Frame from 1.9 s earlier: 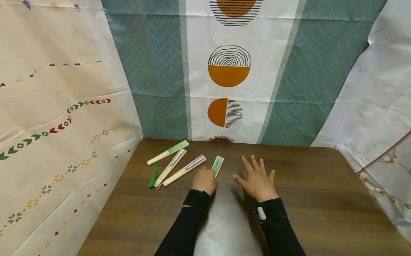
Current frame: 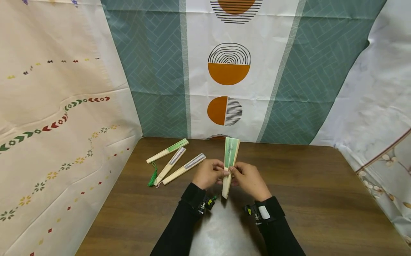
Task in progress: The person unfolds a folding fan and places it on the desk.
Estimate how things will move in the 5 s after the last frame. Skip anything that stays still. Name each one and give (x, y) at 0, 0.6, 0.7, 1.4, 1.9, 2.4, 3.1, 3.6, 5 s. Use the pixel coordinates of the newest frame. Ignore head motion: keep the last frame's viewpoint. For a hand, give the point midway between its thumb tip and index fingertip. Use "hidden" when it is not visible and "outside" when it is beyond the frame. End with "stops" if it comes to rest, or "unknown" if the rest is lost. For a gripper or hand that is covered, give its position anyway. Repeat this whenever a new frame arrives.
green folding fan with tassel: (229, 166) (230, 164) (230, 163) (230, 158) (231, 155) (232, 154) (232, 148) (232, 145) (232, 138)
left hand: (226, 171) (226, 170) (225, 170) (222, 167) (221, 166) (219, 164) (217, 161) (216, 159) (214, 154)
right hand: (228, 171) (229, 169) (230, 168) (234, 164) (238, 163) (241, 161) (245, 158) (248, 157) (251, 155)

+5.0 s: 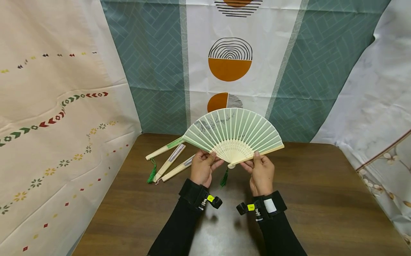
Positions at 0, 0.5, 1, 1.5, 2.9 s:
green folding fan with tassel: (232, 136) (232, 134) (232, 132) (232, 133) (311, 157)
left hand: (214, 151) (213, 151) (213, 150) (212, 151) (286, 159)
right hand: (252, 153) (253, 153) (254, 154) (255, 154) (331, 180)

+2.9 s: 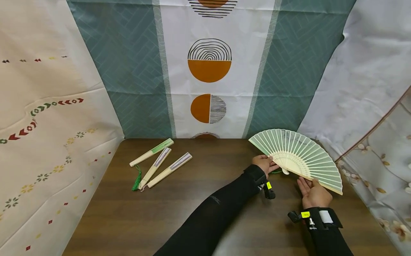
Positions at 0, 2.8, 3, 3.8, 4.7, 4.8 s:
green folding fan with tassel: (293, 153) (297, 162) stops
white floral folding fan: (170, 170) (170, 170) (170, 170) (168, 171) (176, 172) (181, 170)
left hand: (270, 157) (265, 161) (239, 155) (181, 165) (178, 167) (183, 163)
right hand: (312, 175) (316, 182) (283, 166) (192, 178) (194, 176) (194, 173)

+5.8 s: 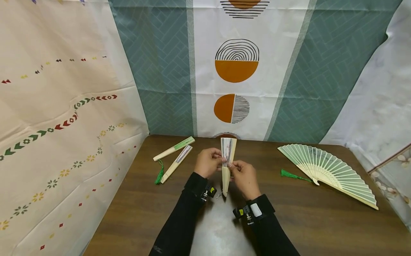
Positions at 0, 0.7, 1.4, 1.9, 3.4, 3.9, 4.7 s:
white floral folding fan: (227, 166) (230, 161) (230, 156) (232, 152) (238, 138) (241, 133) (242, 133)
left hand: (223, 158) (220, 155) (216, 152) (213, 150) (208, 143) stops
right hand: (226, 165) (235, 161) (240, 159) (244, 157) (260, 154) (264, 154) (267, 156)

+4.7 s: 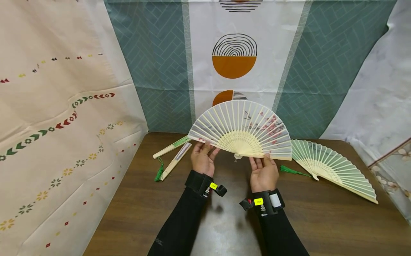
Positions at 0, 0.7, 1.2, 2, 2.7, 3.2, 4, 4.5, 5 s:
white floral folding fan: (240, 130) (263, 153) (274, 173) (285, 178) (283, 180) stops
white floral folding fan: (175, 161) (175, 161) (175, 161) (175, 161) (175, 161) (175, 161) (178, 162) (183, 168) (211, 159)
left hand: (207, 140) (228, 152) (241, 162) (251, 165) (249, 166) (230, 160) (181, 164) (183, 168) (210, 155)
right hand: (265, 152) (285, 181) (293, 203) (305, 209) (307, 213) (296, 214) (211, 171) (213, 171) (221, 159)

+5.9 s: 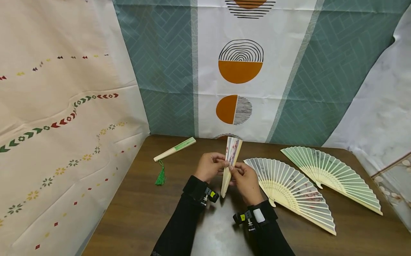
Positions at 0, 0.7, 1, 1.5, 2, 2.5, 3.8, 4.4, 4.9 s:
white floral folding fan: (229, 166) (231, 163) (231, 161) (233, 157) (234, 154) (236, 152) (239, 145) (240, 143) (242, 142)
left hand: (227, 161) (225, 160) (224, 159) (222, 157) (220, 155) (219, 153) (217, 148) stops
right hand: (227, 166) (232, 165) (235, 164) (239, 162) (243, 160) (246, 159) (256, 158) (258, 158) (260, 159)

